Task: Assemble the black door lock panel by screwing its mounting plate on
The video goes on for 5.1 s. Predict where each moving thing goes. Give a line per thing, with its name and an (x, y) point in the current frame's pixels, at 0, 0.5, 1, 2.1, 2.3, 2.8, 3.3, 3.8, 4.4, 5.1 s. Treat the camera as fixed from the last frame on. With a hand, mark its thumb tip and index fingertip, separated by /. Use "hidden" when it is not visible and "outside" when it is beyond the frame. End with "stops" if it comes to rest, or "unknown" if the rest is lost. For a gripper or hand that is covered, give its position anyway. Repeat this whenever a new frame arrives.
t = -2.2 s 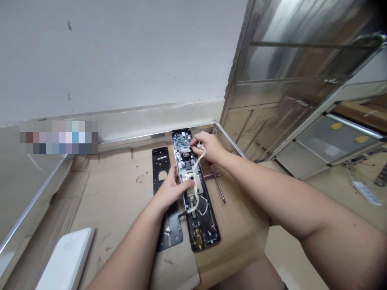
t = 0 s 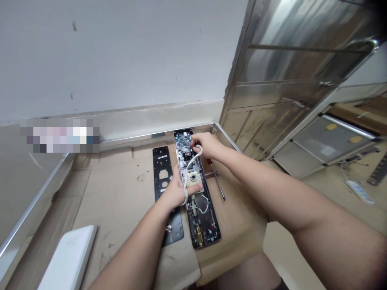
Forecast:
black metal mounting plate: (167, 195) (167, 195) (167, 195) (167, 195) (167, 196) (166, 196) (161, 184) (142, 192) (133, 183) (186, 189)
white cable with black end: (185, 175) (185, 176) (184, 180) (174, 158) (178, 159) (188, 166) (183, 164) (173, 167) (161, 174) (161, 186)
left hand: (202, 186)/(186, 163) (203, 186)/(186, 164) (200, 183)/(184, 164) (174, 179)/(161, 169) (174, 180)/(155, 166) (171, 179)/(156, 170) (161, 167)/(153, 161) (148, 162)/(152, 153) (141, 163)/(144, 150) (184, 170)/(174, 160)
right hand: (196, 149)/(193, 149) (196, 150)/(192, 149) (197, 163)/(194, 159) (190, 157)/(195, 157) (192, 158)/(194, 157) (192, 160)/(197, 159) (192, 161)/(194, 160) (190, 162)/(193, 161) (186, 163)/(191, 162) (190, 163)/(188, 160)

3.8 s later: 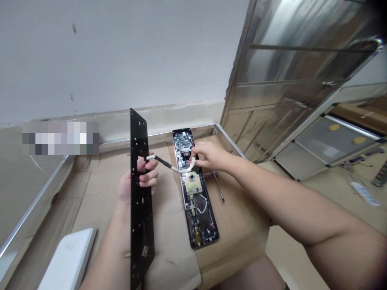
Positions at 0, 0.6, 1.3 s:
black metal mounting plate: (141, 196) (131, 187) (186, 193)
white cable with black end: (173, 168) (161, 176) (161, 188)
left hand: (148, 164)/(151, 154) (141, 165)/(143, 152) (184, 172)/(174, 161)

